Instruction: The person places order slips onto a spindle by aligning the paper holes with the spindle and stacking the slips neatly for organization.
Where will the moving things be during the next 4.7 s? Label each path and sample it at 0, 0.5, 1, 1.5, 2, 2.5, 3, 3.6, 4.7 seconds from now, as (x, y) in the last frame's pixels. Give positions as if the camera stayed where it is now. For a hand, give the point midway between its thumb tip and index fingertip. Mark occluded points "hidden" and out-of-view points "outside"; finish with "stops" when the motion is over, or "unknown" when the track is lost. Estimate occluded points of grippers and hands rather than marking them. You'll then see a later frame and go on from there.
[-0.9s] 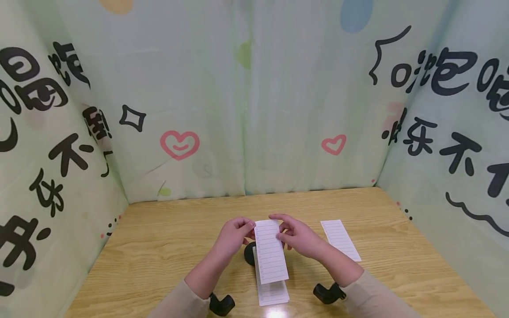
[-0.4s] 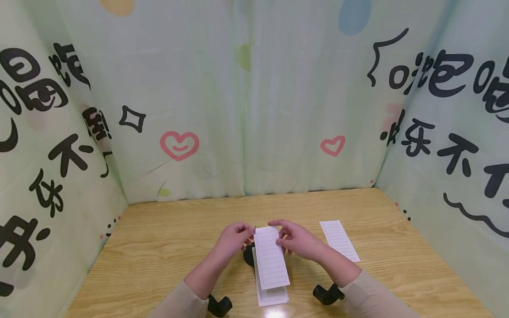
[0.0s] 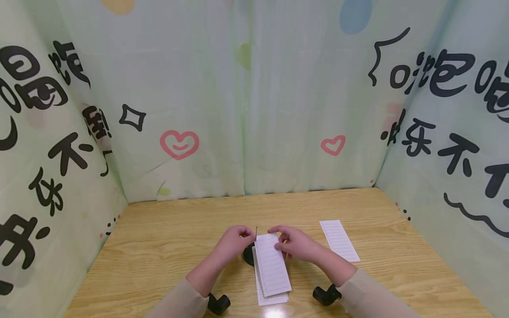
white lined order slip: (272, 264) (272, 273) (274, 277) (271, 273) stops
left hand: (262, 236) (263, 243) (261, 245) (256, 248) stops
right hand: (278, 238) (275, 248) (276, 250) (283, 244) (300, 232) (326, 228) (335, 225) (341, 226) (344, 228)

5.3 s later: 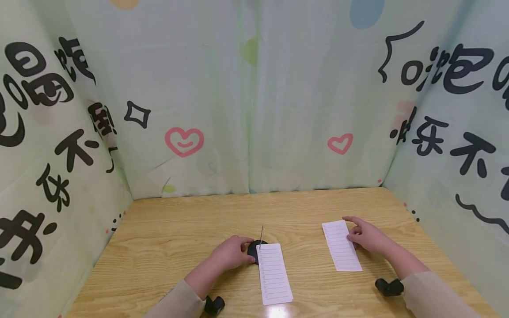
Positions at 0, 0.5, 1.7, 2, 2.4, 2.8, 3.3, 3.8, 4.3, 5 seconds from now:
white lined order slip: (341, 246) (335, 245) (294, 250) (287, 252) (284, 253) (282, 253) (281, 253) (278, 253) (277, 259) (276, 272)
left hand: (262, 249) (262, 248) (262, 240) (264, 228) (270, 222) (272, 223) (270, 223) (267, 223) (266, 228) (265, 241)
right hand: (350, 226) (343, 223) (303, 222) (296, 224) (292, 224) (291, 224) (290, 225) (288, 226) (286, 230) (283, 242)

